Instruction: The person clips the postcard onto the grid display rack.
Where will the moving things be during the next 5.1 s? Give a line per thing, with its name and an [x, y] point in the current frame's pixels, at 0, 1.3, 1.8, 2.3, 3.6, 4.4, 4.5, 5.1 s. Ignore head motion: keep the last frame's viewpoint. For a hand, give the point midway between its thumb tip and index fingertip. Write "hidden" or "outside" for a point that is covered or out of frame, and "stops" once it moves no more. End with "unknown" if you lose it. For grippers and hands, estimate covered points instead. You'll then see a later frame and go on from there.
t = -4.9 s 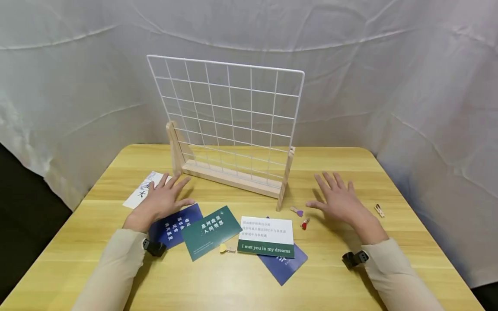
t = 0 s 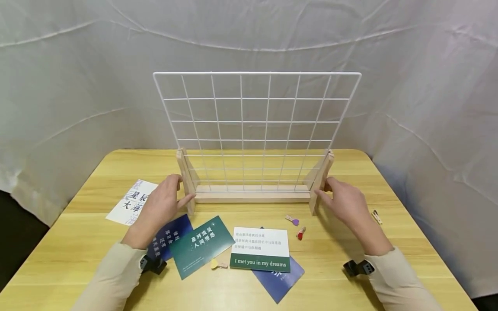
left hand: [190, 188] [242, 213] [248, 229] [251, 237] [250, 241] [254, 233] [254, 231] [253, 221]
right hand: [321, 188] [309, 194] [297, 209] [293, 215] [294, 223] [295, 220] [295, 219] [294, 214]

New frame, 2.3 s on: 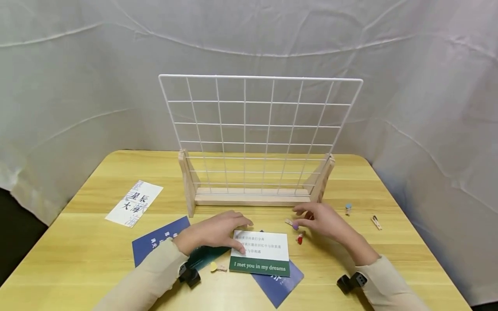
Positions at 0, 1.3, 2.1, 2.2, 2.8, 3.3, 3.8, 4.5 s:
white postcard with green stripe: [260, 253] [259, 254] [263, 250] [263, 250] [266, 243] [269, 230] [269, 220] [278, 198]
purple heart clothespin: [293, 225] [292, 225] [292, 222] [293, 222] [291, 217] [293, 206] [297, 194] [305, 172]
left hand: [251, 239] [250, 244] [254, 235] [254, 234] [254, 223] [255, 214] [256, 204] [261, 185]
right hand: [293, 218] [294, 226] [295, 223] [296, 223] [294, 218] [296, 205] [301, 193] [308, 170]

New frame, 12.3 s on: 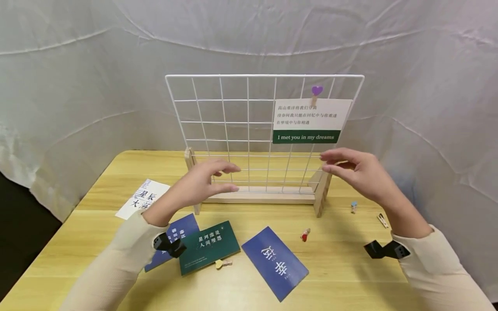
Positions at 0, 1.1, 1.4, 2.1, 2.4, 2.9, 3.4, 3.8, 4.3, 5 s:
dark green postcard: [209, 248] [209, 248] [209, 248] [209, 248] [209, 248] [208, 249] [208, 250] [210, 252] [209, 247] [209, 236]
left hand: [240, 179] [212, 220] [210, 224] [209, 233] [208, 235] [207, 240] [206, 242] [205, 245] [203, 245] [205, 229]
right hand: [323, 162] [309, 206] [307, 212] [304, 223] [304, 227] [303, 233] stops

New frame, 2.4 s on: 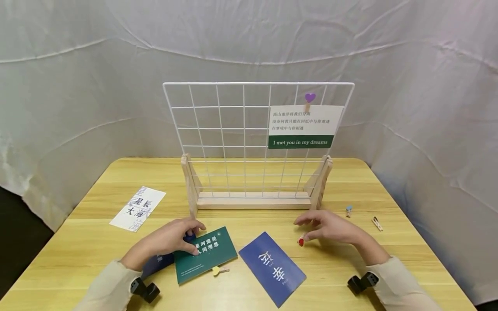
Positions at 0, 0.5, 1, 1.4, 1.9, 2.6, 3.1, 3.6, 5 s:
dark green postcard: [205, 255] [205, 255] [204, 256] [207, 258] [206, 253] [206, 242] [210, 235] [214, 227] [217, 211]
red heart clothespin: [301, 242] [301, 242] [301, 241] [301, 241] [301, 241] [299, 239] [299, 237] [297, 232] [295, 217]
yellow heart clothespin: [219, 271] [219, 271] [219, 271] [219, 271] [219, 268] [222, 266] [225, 257] [231, 244] [231, 244]
left hand: [204, 241] [203, 246] [202, 248] [201, 251] [199, 251] [202, 235] [199, 222] [199, 216] [199, 200]
right hand: [300, 231] [299, 237] [299, 241] [299, 241] [299, 240] [301, 240] [300, 239] [296, 233] [292, 215]

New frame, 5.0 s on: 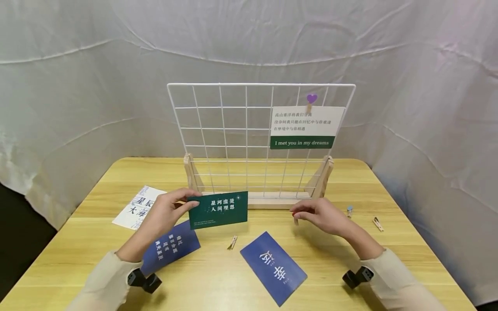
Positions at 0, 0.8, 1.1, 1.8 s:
dark green postcard: [219, 210] [220, 191] [221, 183] [223, 170]
red heart clothespin: [296, 217] [282, 194] [278, 186] [269, 170]
left hand: [201, 199] [201, 182] [201, 174] [203, 160]
right hand: [294, 215] [282, 193] [278, 184] [270, 171]

